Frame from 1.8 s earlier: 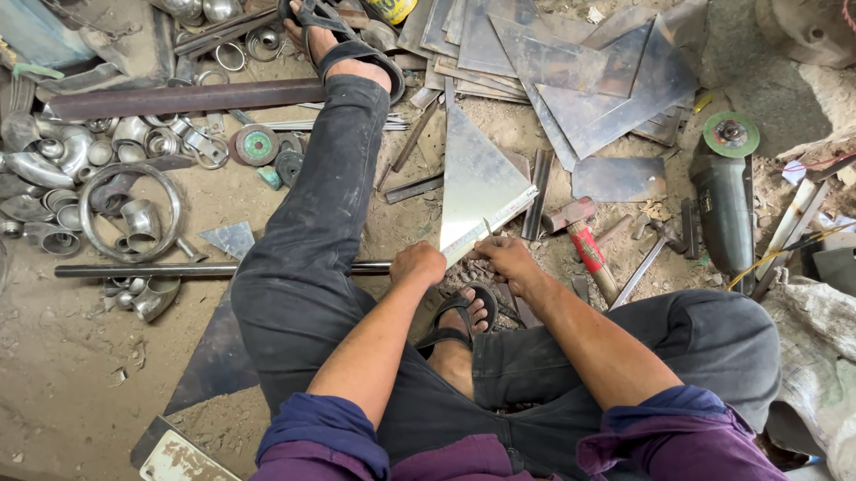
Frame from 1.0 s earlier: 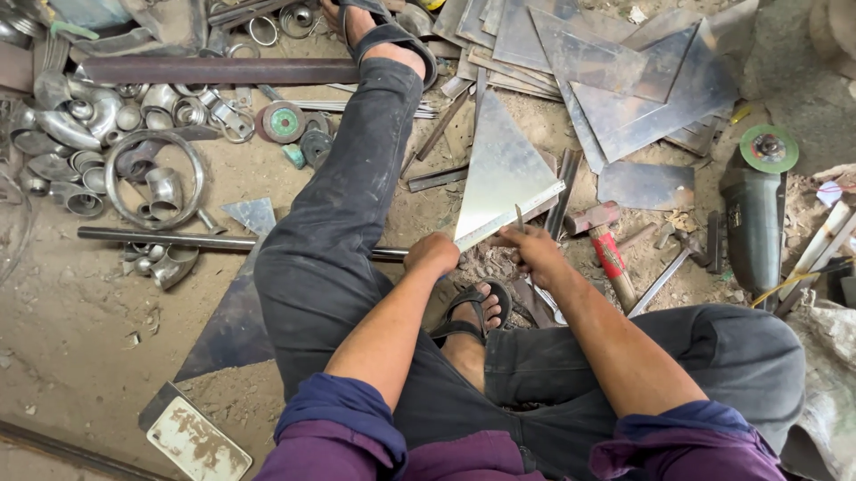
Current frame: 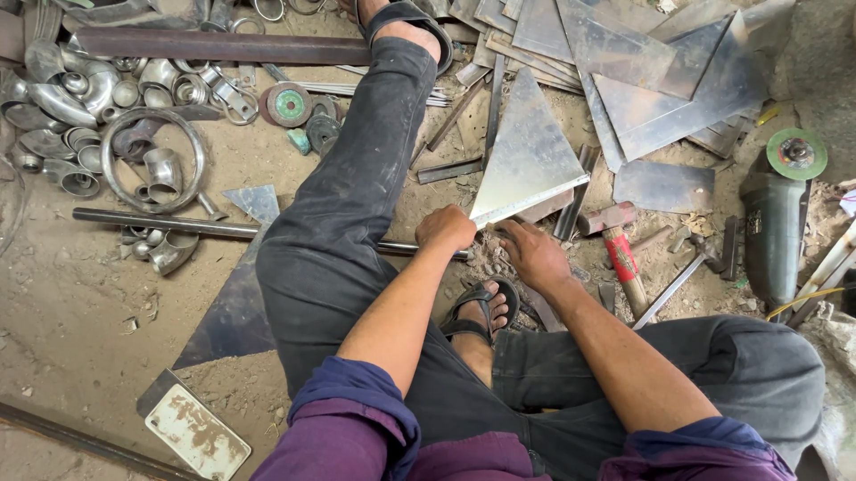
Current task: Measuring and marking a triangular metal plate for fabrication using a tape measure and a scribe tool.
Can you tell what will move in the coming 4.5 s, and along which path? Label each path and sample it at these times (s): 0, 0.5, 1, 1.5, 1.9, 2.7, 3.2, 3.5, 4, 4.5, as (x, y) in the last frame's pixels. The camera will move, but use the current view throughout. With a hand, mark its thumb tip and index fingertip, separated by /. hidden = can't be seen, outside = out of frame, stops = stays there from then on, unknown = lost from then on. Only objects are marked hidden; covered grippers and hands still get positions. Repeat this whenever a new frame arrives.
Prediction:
dark steel scribe tool: (514, 237) (507, 232) (512, 238) (506, 232) (505, 231) (507, 231) (517, 229) (543, 227) (521, 230) (519, 241)
right hand: (501, 242)/(503, 223) (503, 234)/(498, 221) (505, 246)/(499, 238) (501, 239)/(497, 226) (502, 237)/(496, 225) (503, 238)/(497, 227) (499, 233)/(493, 224) (522, 233)/(518, 231) (501, 234)/(494, 223) (496, 247)/(488, 242)

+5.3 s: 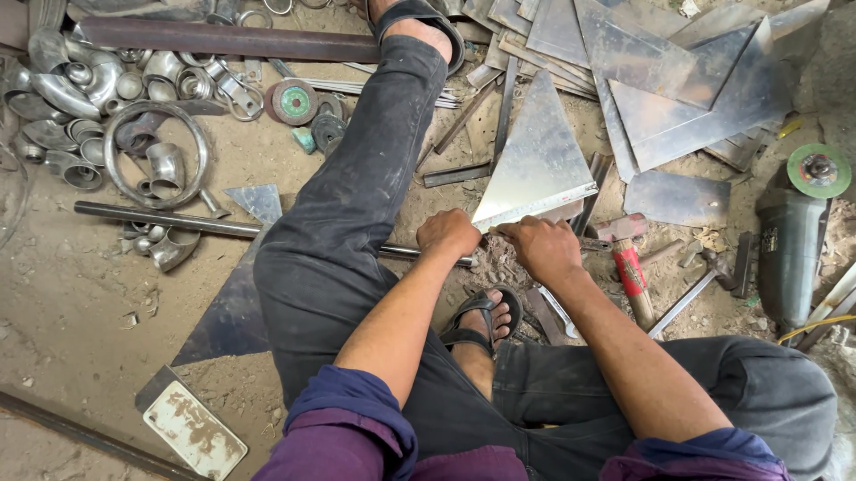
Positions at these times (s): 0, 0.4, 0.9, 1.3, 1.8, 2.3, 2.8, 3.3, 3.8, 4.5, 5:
triangular metal plate: (539, 159) (539, 159) (539, 159) (539, 159) (539, 159) (556, 164) (589, 155) (585, 181) (543, 199) (556, 194) (553, 196)
blue tape measure: (519, 211) (519, 212) (517, 213) (518, 213) (522, 224) (535, 214) (515, 112) (542, 111) (514, 190) (507, 175) (486, 206)
dark steel scribe tool: (528, 235) (535, 237) (518, 238) (531, 242) (546, 245) (560, 253) (591, 245) (669, 225) (628, 178) (566, 265) (553, 264)
left hand: (475, 235)/(463, 232) (473, 236)/(462, 231) (473, 235)/(462, 230) (477, 238)/(464, 231) (480, 242)/(476, 240) (497, 237)/(492, 244) (476, 161)/(477, 164) (477, 148)/(474, 148) (470, 215)/(466, 210) (468, 206)/(468, 203) (456, 235)/(455, 235)
right hand: (510, 238)/(501, 229) (517, 241)/(509, 234) (509, 240)/(500, 232) (513, 247)/(504, 244) (524, 241)/(533, 240) (541, 229)/(554, 233) (589, 214)/(599, 204) (647, 212)/(636, 201) (621, 186)/(615, 173) (547, 266)/(542, 230) (544, 271)/(539, 220)

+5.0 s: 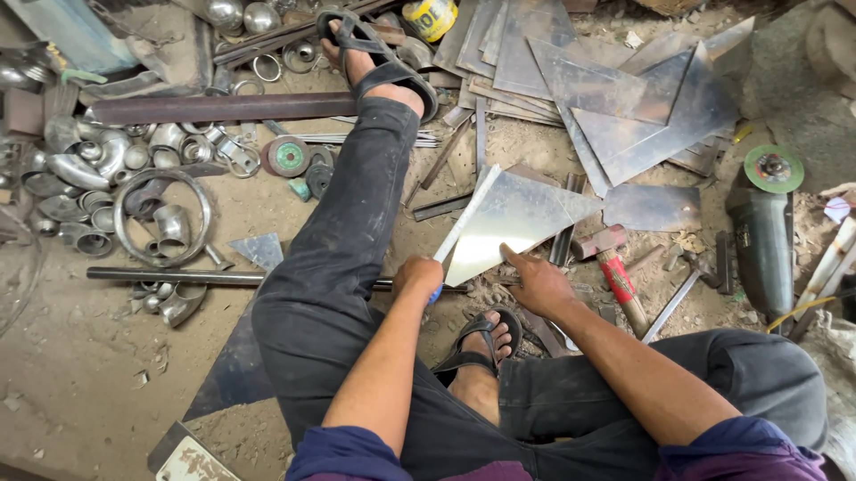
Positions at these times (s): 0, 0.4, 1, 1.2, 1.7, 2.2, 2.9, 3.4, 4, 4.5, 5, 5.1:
blue tape measure: (455, 234) (463, 251) (461, 212) (465, 211) (462, 205) (463, 204) (464, 201) (464, 200) (453, 217) (453, 206) stops
dark steel scribe tool: (522, 282) (521, 282) (528, 283) (526, 279) (521, 268) (519, 270) (518, 270) (519, 270) (519, 282) (520, 281) (573, 225) (575, 229)
left hand: (429, 264)/(429, 264) (438, 278)/(439, 276) (433, 250)/(433, 245) (432, 247)/(436, 242) (427, 236)/(422, 235) (427, 232)/(424, 232) (426, 228)/(430, 229) (428, 228)/(431, 227) (423, 250)/(421, 252) (423, 238)/(423, 237) (427, 227)/(425, 229) (428, 228)/(426, 228)
right hand: (515, 290)/(505, 242) (511, 291)/(505, 243) (490, 289)/(508, 236) (490, 289)/(507, 233) (487, 287)/(504, 234) (487, 289)/(503, 234) (486, 290)/(502, 234) (486, 291)/(502, 233) (491, 293)/(505, 232) (486, 290)/(502, 230) (541, 230)/(579, 183) (551, 240)/(596, 186)

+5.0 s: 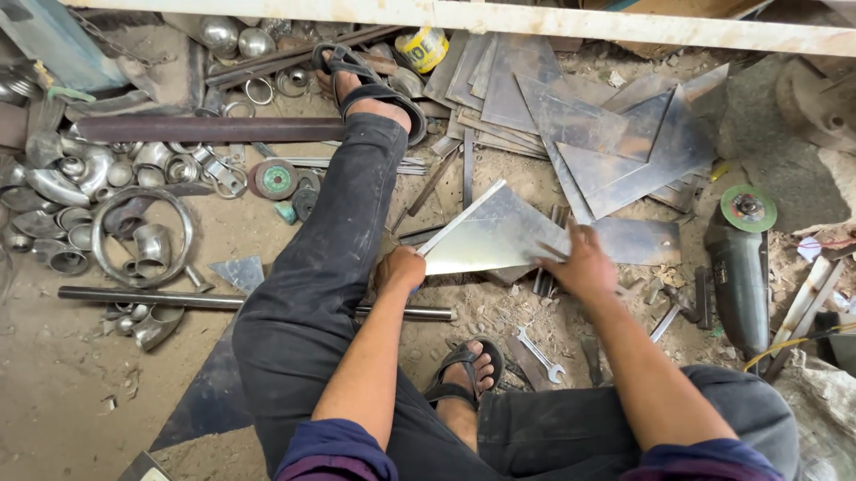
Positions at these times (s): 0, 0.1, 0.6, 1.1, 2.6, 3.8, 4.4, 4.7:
triangular metal plate: (499, 239) (500, 240) (499, 254) (493, 263) (490, 247) stops
dark steel scribe tool: (562, 257) (563, 260) (563, 281) (555, 289) (468, 273) (469, 275) (477, 274) (488, 267)
left hand: (419, 254)/(417, 256) (420, 255)/(418, 255) (416, 254)/(414, 252) (410, 259)/(406, 256) (411, 267)/(410, 262) stops
right hand: (531, 260)/(567, 216) (540, 270)/(584, 219) (538, 297)/(575, 272) (533, 306)/(570, 282) (456, 274)/(443, 260) (457, 277)/(444, 262) (459, 273)/(436, 261) (462, 271)/(448, 263)

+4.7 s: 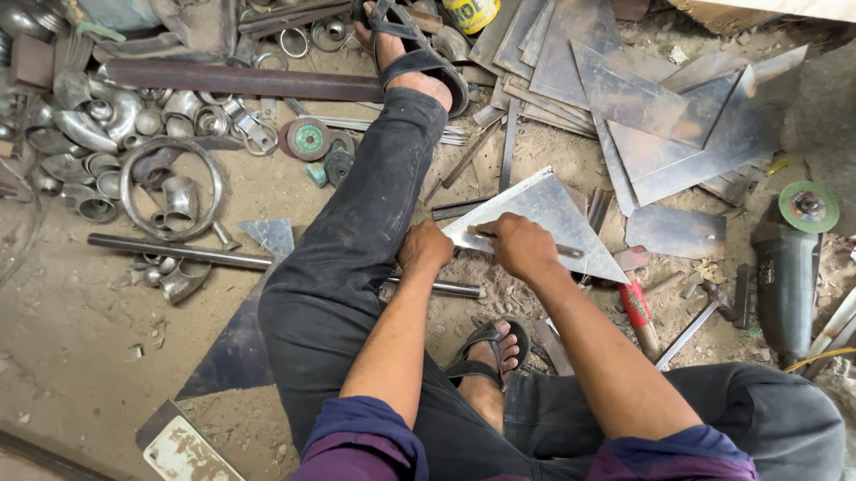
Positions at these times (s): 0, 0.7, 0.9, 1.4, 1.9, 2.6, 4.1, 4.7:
blue tape measure: (480, 211) (483, 209) (482, 210) (480, 209) (487, 209) (489, 207) (489, 183) (464, 304)
dark steel scribe tool: (524, 242) (523, 231) (523, 229) (521, 215) (538, 218) (522, 239) (619, 296) (679, 275)
left hand: (443, 241)/(436, 234) (443, 240)/(437, 239) (443, 241)/(436, 238) (443, 240)/(435, 238) (442, 240)/(434, 237) (443, 238)/(437, 239) (470, 212)/(446, 185) (473, 317)/(481, 310)
right hand: (496, 245)/(482, 235) (497, 240)/(476, 230) (499, 238)/(476, 228) (498, 227)/(471, 231) (509, 241)/(495, 234) (488, 240)/(478, 229) (605, 304)/(598, 278) (665, 276)/(679, 251)

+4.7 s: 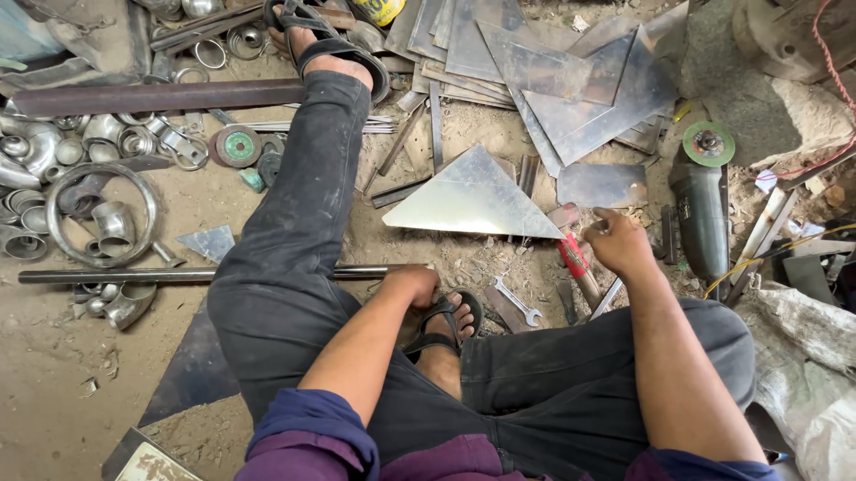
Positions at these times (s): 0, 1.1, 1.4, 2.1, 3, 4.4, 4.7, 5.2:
triangular metal plate: (475, 203) (523, 162) (557, 152) (557, 148) (479, 195) (438, 209) (454, 205) (466, 199)
dark steel scribe tool: (601, 230) (561, 236) (598, 217) (601, 211) (798, 283) (572, 332) (562, 316) (557, 297)
left hand: (423, 303)/(430, 295) (459, 210)/(462, 209) (475, 216)/(480, 209) (480, 223)/(482, 212) (444, 243)/(445, 229) (417, 239)/(413, 230) (426, 242)/(419, 233) (435, 242)/(425, 234)
right hand: (588, 232)/(598, 208) (544, 213)/(544, 205) (607, 190)/(616, 192) (606, 181)/(611, 191) (750, 280)/(731, 261) (657, 402)/(628, 395) (656, 396)/(628, 390) (636, 354)/(613, 351)

